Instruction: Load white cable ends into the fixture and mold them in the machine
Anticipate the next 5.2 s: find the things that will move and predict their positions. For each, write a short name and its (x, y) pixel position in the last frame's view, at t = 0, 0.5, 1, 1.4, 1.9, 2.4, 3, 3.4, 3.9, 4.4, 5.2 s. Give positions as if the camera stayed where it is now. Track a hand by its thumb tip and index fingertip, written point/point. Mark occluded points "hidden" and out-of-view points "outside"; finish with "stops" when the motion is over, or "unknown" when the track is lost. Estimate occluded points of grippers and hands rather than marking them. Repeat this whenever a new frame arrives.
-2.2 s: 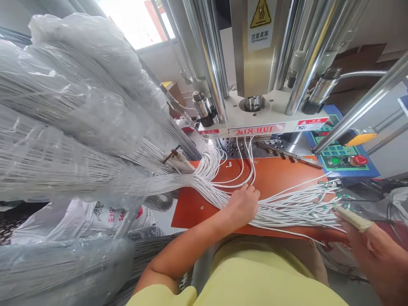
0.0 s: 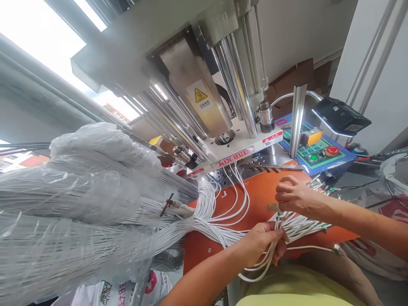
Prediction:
metal fixture bar: (278, 167) (278, 167) (278, 167) (278, 167) (265, 173) (266, 178) (271, 178) (269, 178) (271, 179) (275, 179) (276, 178)
small bunch of white cables: (271, 251) (264, 253) (267, 249) (260, 239) (256, 242) (260, 241) (262, 241) (264, 238) (262, 231) (260, 228) (262, 226)
left hand: (286, 230)/(288, 241) (282, 223)/(287, 234) (279, 210)/(283, 217) (265, 202)/(265, 204) (265, 197)/(266, 196) (272, 198)/(275, 196) (275, 197)/(278, 196) (276, 195)/(277, 192) (262, 188)/(264, 187) (260, 186)/(256, 187) (268, 189)/(269, 189)
right hand: (279, 213)/(280, 213) (289, 198)/(268, 191) (289, 202)/(268, 186) (282, 174)/(272, 164) (285, 180)/(281, 178) (279, 194)/(276, 193) (280, 193)/(273, 189) (279, 194)/(269, 183) (272, 192)/(269, 181) stops

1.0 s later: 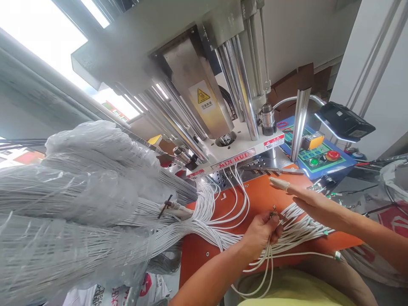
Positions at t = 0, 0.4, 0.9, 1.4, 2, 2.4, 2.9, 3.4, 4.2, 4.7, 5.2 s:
metal fixture bar: (277, 172) (277, 172) (266, 176) (268, 182) (272, 181) (270, 181) (272, 182) stops
small bunch of white cables: (268, 255) (260, 243) (256, 247) (260, 246) (262, 246) (264, 243) (262, 235) (261, 232) stops
left hand: (281, 214)/(284, 222) (266, 206)/(265, 208) (265, 201)/(267, 200) (272, 202)/(276, 200) (276, 201)/(279, 200) (276, 198)/(278, 195) (263, 191)/(265, 190) (260, 189)/(256, 190) (269, 193)/(269, 192) stops
right hand: (290, 206)/(269, 190) (283, 178)/(273, 167) (285, 183)/(281, 181) (279, 198)/(276, 197) (281, 197)/(274, 193) (280, 198)/(270, 187) (273, 196)/(269, 185) stops

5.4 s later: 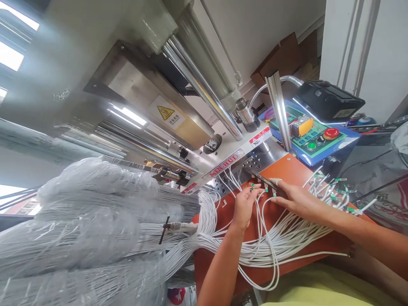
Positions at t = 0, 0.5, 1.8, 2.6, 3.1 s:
small bunch of white cables: (264, 235) (262, 234) (263, 230) (260, 227) (258, 226)
left hand: (259, 190)/(262, 186) (254, 189)/(254, 193) (263, 181)/(261, 187) (236, 175)/(239, 171) (253, 185)/(256, 183)

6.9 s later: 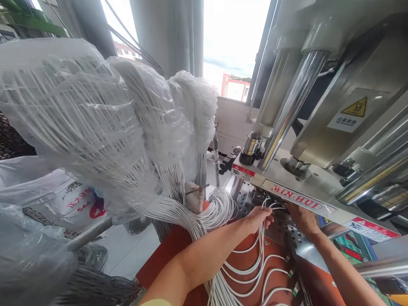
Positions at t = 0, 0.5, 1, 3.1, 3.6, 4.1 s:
metal fixture bar: hidden (297, 237) (323, 274) hidden hidden hidden
small bunch of white cables: (258, 242) (246, 244) hidden hidden hidden hidden
small bunch of white cables: (273, 285) (273, 285) (273, 285) (254, 241) (255, 243) (260, 239)
left hand: (274, 207)/(273, 215) (255, 201)/(251, 205) (277, 238)/(274, 227) (265, 196)/(263, 190) (261, 191)/(263, 193) (267, 201)/(274, 197)
right hand: (288, 204)/(288, 202) (325, 263)/(313, 256) outside unknown

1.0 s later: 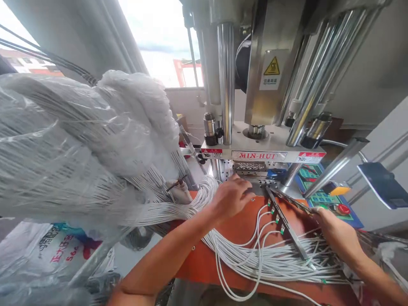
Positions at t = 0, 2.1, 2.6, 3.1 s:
small bunch of white cables: (259, 241) (244, 204) (245, 205) (248, 200)
left hand: (250, 192)/(248, 186) (243, 167)/(240, 163) (238, 164)/(241, 164) (244, 170)/(248, 164)

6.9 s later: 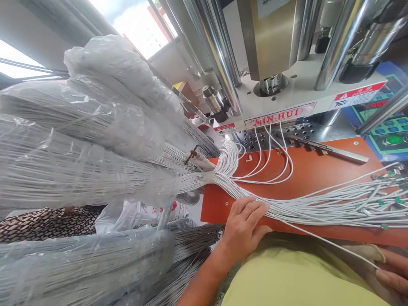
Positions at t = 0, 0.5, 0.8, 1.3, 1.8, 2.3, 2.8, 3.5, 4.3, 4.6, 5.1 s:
metal fixture bar: (326, 149) (326, 149) (326, 149) (326, 149) (326, 149) (326, 149) (326, 149) (313, 144) (314, 157) stops
small bunch of white cables: hidden hidden (284, 190) (298, 209) (300, 221) (292, 218) (304, 220) (286, 212) (282, 217) (281, 215) (280, 214)
left hand: (268, 229)/(269, 211) (280, 204)/(275, 203) (274, 187)/(271, 195) (273, 209)/(268, 215) (294, 237)/(293, 219) (324, 194)/(323, 197) (346, 189)/(343, 202) (316, 171)/(310, 171) (308, 181)/(322, 179) (307, 181)/(322, 178) (304, 178)/(318, 177)

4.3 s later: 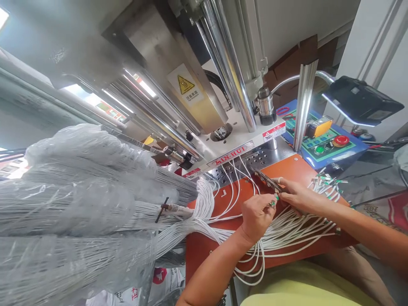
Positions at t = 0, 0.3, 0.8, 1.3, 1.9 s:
small bunch of white cables: (259, 253) (258, 251) (258, 249) (258, 243) (258, 241)
left hand: (272, 205)/(280, 200) (271, 204)/(279, 199) (268, 203)/(277, 198) (264, 193)/(269, 189) (260, 189)/(258, 186)
right hand: (281, 196)/(269, 184) (280, 196)/(269, 188) (279, 197)/(270, 189) (272, 197)/(270, 188) (273, 197)/(275, 193)

